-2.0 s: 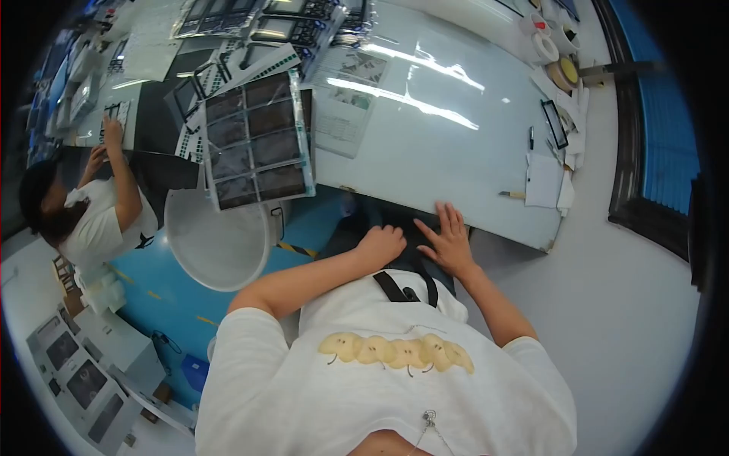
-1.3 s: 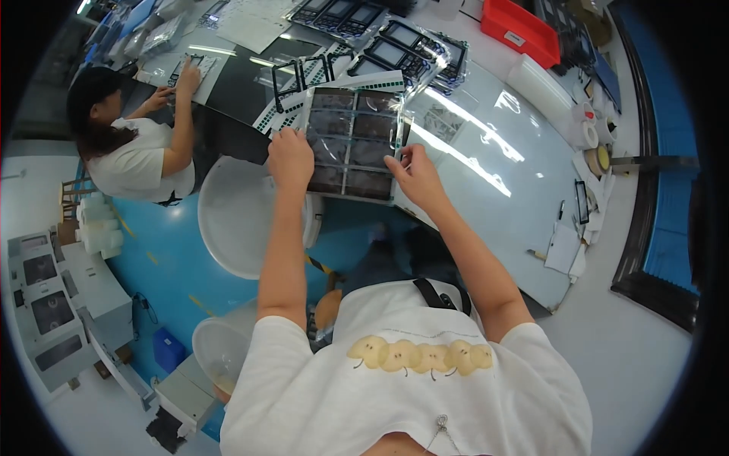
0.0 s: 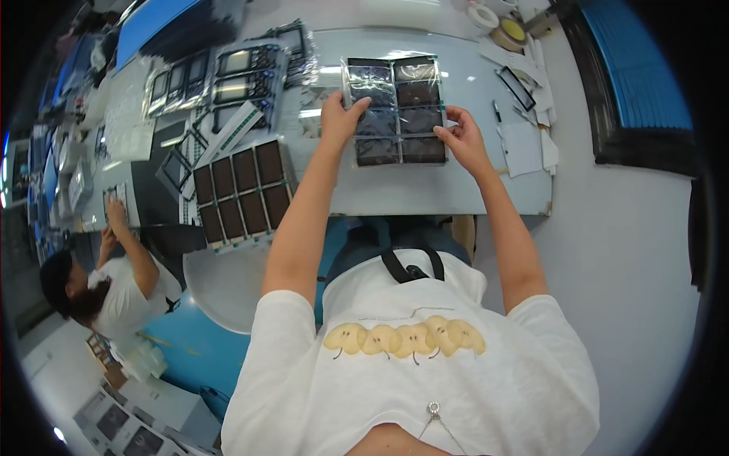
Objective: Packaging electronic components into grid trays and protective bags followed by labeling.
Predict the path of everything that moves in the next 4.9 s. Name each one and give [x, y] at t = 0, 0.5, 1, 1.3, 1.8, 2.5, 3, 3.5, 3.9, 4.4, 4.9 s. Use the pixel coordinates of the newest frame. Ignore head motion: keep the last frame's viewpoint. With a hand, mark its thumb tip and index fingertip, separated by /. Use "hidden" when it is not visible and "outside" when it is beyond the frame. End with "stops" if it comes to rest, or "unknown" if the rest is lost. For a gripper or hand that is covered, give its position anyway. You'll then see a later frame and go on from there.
roll of clear plastic film: [401, 13] [401, 13] [401, 13] [401, 13] [401, 13] [401, 13] [401, 13] [401, 9] [437, 19] [419, 210] [414, 220]
left hand: [368, 103]/[353, 101] [379, 102]/[370, 102] [393, 170]/[388, 156] [395, 212]/[394, 201] [395, 169]/[394, 165] [375, 123]/[371, 123] [387, 119]/[391, 101] [416, 130]/[414, 98] [408, 119]/[409, 92] [386, 99]/[393, 83] [359, 85]/[366, 72]
right hand: [436, 129]/[444, 109] [441, 135]/[448, 118] [445, 165]/[446, 150] [456, 197]/[441, 181] [434, 177]/[432, 163] [433, 125]/[439, 125] [435, 76]/[448, 65] outside/[411, 1] [487, 22]/[464, 22] [455, 206]/[440, 200] [442, 217]/[426, 209]

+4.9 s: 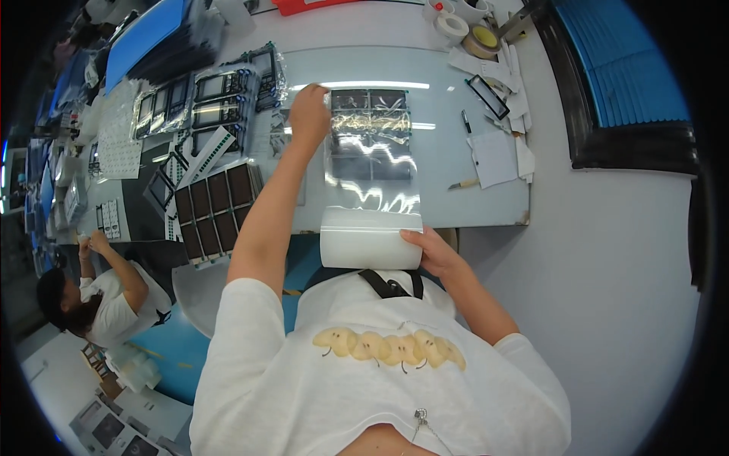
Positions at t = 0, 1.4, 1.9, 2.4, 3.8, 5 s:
yellow utility knife: [464, 184] [396, 123] [344, 176] [331, 203] [446, 160] [446, 160]
left hand: [322, 106]/[329, 92] [337, 209]/[333, 208] [340, 213]/[346, 216] [337, 210]/[346, 210] [343, 137]/[338, 151] [339, 140]/[342, 149]
right hand: [404, 233]/[391, 225] [398, 128]/[400, 123] [360, 177]/[348, 175] [343, 204]/[342, 201] [359, 170]/[365, 145] [362, 171]/[342, 148]

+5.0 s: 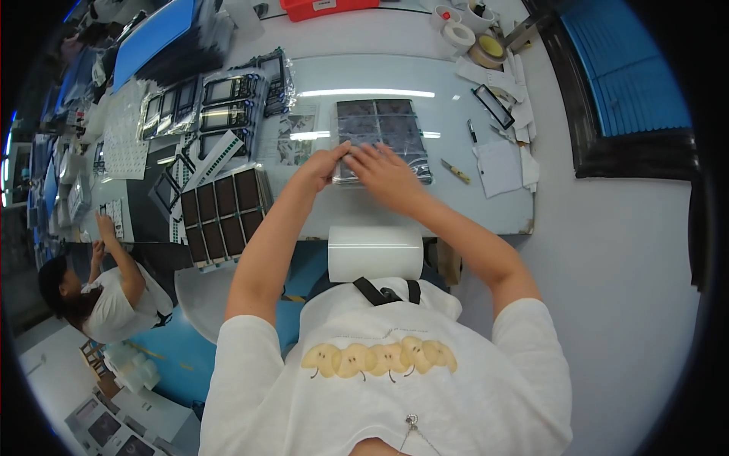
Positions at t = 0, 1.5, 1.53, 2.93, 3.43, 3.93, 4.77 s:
thin stack of dark panel sheets in clear film: [380, 140] [498, 193] [491, 203] stops
roll of clear plastic film: [375, 253] [371, 249] [367, 250] [381, 139] [370, 35] stops
left hand: [347, 147]/[350, 156] [337, 223]/[345, 247] [340, 224]/[349, 244] [386, 167]/[381, 158] [368, 231]/[369, 228] [378, 250]/[377, 246] [366, 274]/[367, 267]
right hand: [370, 178]/[351, 155] [515, 207]/[517, 206] [502, 208]/[499, 213] [414, 117]/[396, 126] [396, 19]/[411, 34] [395, 87]/[406, 66] [406, 245]/[401, 229]

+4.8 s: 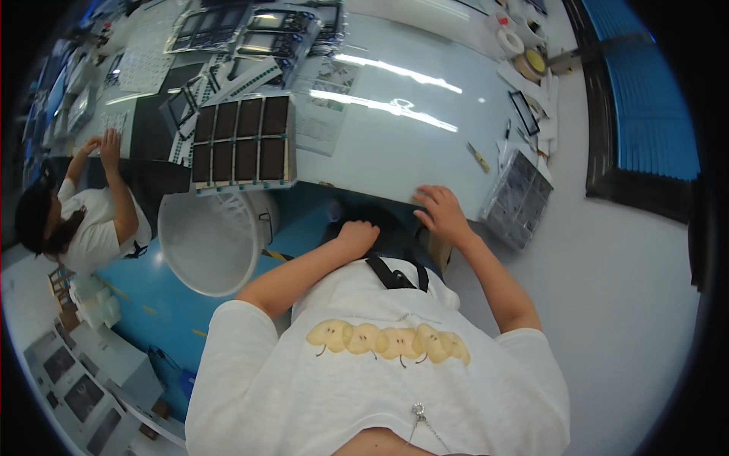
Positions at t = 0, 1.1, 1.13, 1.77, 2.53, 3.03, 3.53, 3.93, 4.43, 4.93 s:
thick stack of brown eight-panel sheets: [243, 141] [254, 142] [254, 141] [249, 140] [244, 143] [245, 149] [242, 150] [247, 115] [259, 124] [279, 101]
left hand: [368, 237]/[370, 230] [216, 144]/[226, 151] [217, 145]/[226, 153] [223, 143]/[235, 148] [223, 157]/[230, 148] [220, 161]/[229, 148] [220, 163]/[229, 151] [230, 167]/[223, 138] [243, 174]/[243, 163] [245, 143]/[249, 112]
right hand: [419, 214]/[418, 197] [294, 128]/[310, 139] [291, 129]/[308, 139] [284, 129]/[304, 137] [277, 132]/[292, 137] [292, 137]/[311, 138] [279, 148]/[296, 138] [290, 145]/[309, 90] [303, 156]/[312, 99] [324, 130]/[338, 90]

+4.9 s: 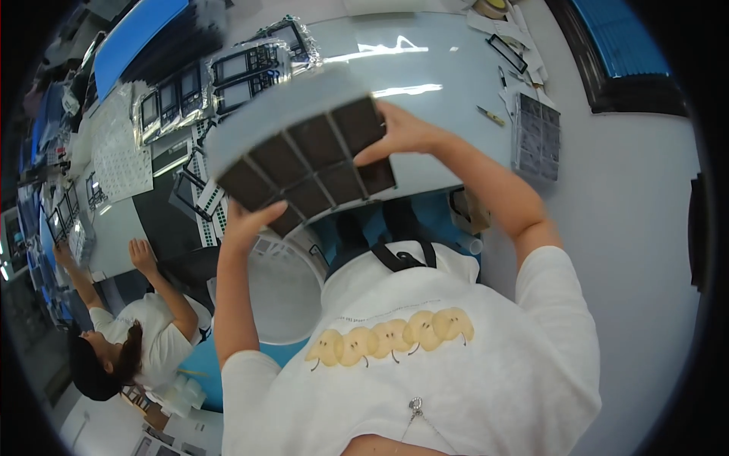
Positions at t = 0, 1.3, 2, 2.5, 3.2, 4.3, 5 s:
thick stack of brown eight-panel sheets: [303, 154] [419, 103] stops
roll of clear plastic film: outside outside outside outside outside outside [510, 65]
left hand: [282, 206]/[264, 172] [397, 118]/[369, 126] [407, 223]/[398, 198] [427, 184]/[423, 161] [412, 154]/[407, 152] [413, 96]/[410, 70] [401, 93]/[401, 75]
right hand: [362, 162]/[346, 113] [457, 94]/[455, 93] [453, 203]/[450, 203] [477, 154]/[470, 163] [477, 146]/[482, 142] outside [548, 45]/[516, 50]

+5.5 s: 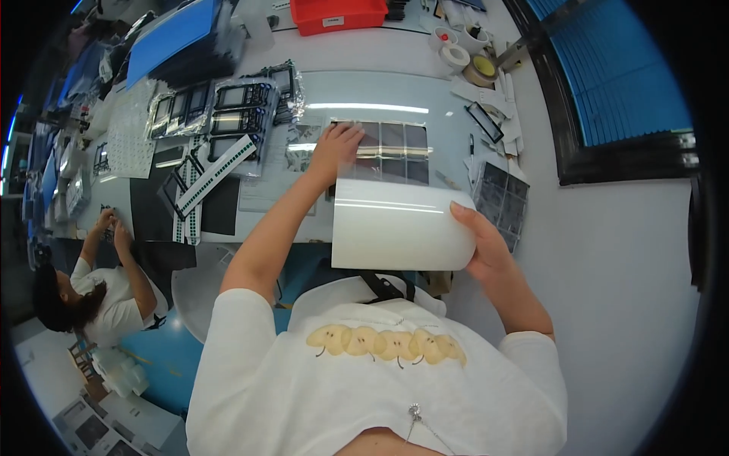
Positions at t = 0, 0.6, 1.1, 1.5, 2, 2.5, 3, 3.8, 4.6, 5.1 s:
roll of clear plastic film: [403, 226] [378, 273] [373, 266] [375, 263] [379, 265] [371, 266] [371, 265] [320, 266] [394, 55] [388, 50]
yellow utility knife: [448, 181] [448, 181] [448, 181] [448, 181] [449, 182] [352, 220] [446, 210] [456, 176] stops
left hand: [357, 144]/[364, 133] [336, 136]/[329, 134] [332, 131]/[322, 130] [350, 245]/[340, 236] [356, 244]/[352, 233] [349, 234]/[357, 235] [345, 233]/[355, 236] [291, 245]/[296, 241] [369, 55]/[362, 49] [392, 208]/[388, 218]
right hand: [456, 205]/[431, 206] [412, 260]/[398, 259] [399, 255]/[388, 255] [400, 252]/[389, 251] [453, 186]/[456, 180] [368, 224]/[360, 219] [453, 218]/[454, 217] [406, 267]/[414, 238] [411, 64]/[410, 57] [396, 95]/[398, 92]

